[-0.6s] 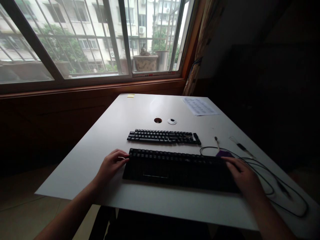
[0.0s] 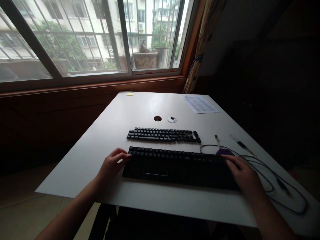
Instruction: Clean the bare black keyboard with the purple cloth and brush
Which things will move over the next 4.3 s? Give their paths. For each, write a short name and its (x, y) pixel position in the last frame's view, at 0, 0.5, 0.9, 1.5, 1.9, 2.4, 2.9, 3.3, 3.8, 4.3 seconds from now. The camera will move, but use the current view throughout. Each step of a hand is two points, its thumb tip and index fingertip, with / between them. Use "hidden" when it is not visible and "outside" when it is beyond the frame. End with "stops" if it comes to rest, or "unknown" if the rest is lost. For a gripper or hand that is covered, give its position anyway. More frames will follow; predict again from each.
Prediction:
purple cloth: (223, 152) (223, 152) (223, 152) (223, 152) (223, 152) (230, 161) (206, 168) (167, 173) (168, 173) (175, 168)
black keycap: (130, 154) (130, 154) (130, 154) (128, 156) (127, 156) (137, 164) (157, 169) (162, 170) (163, 170) (159, 165)
left hand: (129, 159)/(130, 160) (127, 161)/(133, 160) (127, 161)/(131, 158) (128, 160)/(127, 157) (127, 158)/(128, 156) (137, 167)/(135, 162) (156, 173)/(156, 168) (163, 175)/(163, 170) (162, 172)/(164, 169) (159, 169)/(159, 164)
right hand: (228, 161)/(223, 157) (228, 161)/(222, 157) (228, 161)/(223, 158) (234, 162)/(229, 158) (230, 163)/(231, 160) (237, 163)/(238, 164) (216, 165)/(218, 163) (172, 173)/(169, 168) (170, 172)/(168, 168) (179, 167)/(176, 164)

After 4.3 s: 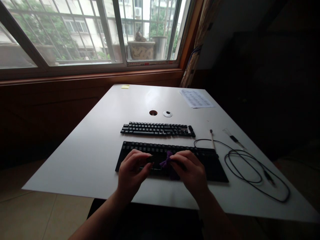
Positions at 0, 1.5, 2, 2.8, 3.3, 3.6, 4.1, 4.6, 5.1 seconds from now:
purple cloth: (168, 162) (163, 167) (178, 162) (207, 160) stops
black keycap: (151, 160) (158, 162) (139, 155) (122, 150) stops
left hand: (151, 164)/(151, 158) (155, 166)/(156, 164) (136, 157)/(138, 152) (122, 153)/(123, 149) (121, 154)/(124, 151) (121, 153)/(123, 151) (122, 154)/(121, 153) stops
right hand: (172, 162)/(169, 159) (168, 166)/(162, 160) (184, 158)/(182, 152) (213, 154)/(213, 149) (212, 155)/(211, 150) (212, 156)/(211, 151) stops

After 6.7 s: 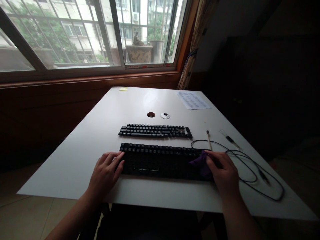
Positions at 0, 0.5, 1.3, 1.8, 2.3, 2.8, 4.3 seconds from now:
purple cloth: (202, 163) (202, 163) (202, 163) (202, 163) (213, 161) (223, 158) hidden
left hand: (122, 162)/(125, 153) (120, 164)/(124, 155) (115, 163)/(121, 152) (114, 162)/(120, 155) (116, 130)/(119, 130) (127, 124)/(127, 124) (126, 123)/(126, 123)

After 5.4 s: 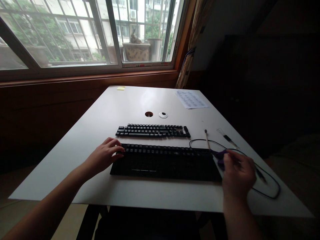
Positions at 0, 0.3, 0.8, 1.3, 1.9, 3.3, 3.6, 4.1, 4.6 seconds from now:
left hand: (122, 154)/(124, 153) (122, 155)/(124, 153) (120, 154)/(122, 150) (120, 154)/(123, 152) (122, 157)/(125, 154) (118, 160)/(126, 154) (118, 159)/(124, 153) (118, 162)/(124, 155) (117, 159)/(124, 155)
right hand: (226, 154)/(228, 152) (226, 154)/(226, 152) (224, 154)/(224, 151) (224, 154)/(224, 151) (223, 154)/(224, 152) (223, 154)/(222, 151) (222, 154)/(221, 152) (221, 154)/(220, 152) (219, 154)/(219, 151)

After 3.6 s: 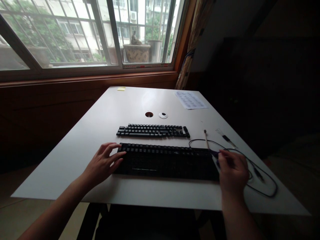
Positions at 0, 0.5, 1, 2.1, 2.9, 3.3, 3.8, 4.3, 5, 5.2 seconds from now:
black keycap: (129, 125) (129, 125) (129, 125) (129, 125) (129, 125) (129, 125) (129, 125) (124, 123) (119, 123) (118, 122)
left hand: (119, 159)/(125, 153) (119, 162)/(125, 155) (118, 159)/(124, 155) (119, 153)/(124, 154) (118, 159)/(125, 154) (118, 142)/(123, 135) (126, 127)/(131, 121) (121, 126)/(126, 121) (120, 122)/(120, 122) (120, 123)/(120, 123)

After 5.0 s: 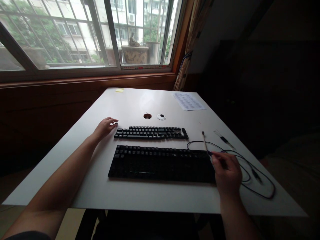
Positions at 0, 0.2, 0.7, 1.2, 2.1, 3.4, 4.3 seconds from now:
black keycap: (117, 125) (116, 124) (118, 132) (123, 154) (125, 155) stops
left hand: (118, 124)/(118, 123) (118, 124)/(118, 124) (117, 134)/(117, 131) (120, 156)/(122, 151) (123, 158)/(125, 155) (122, 157)/(122, 153) (124, 158)/(125, 155)

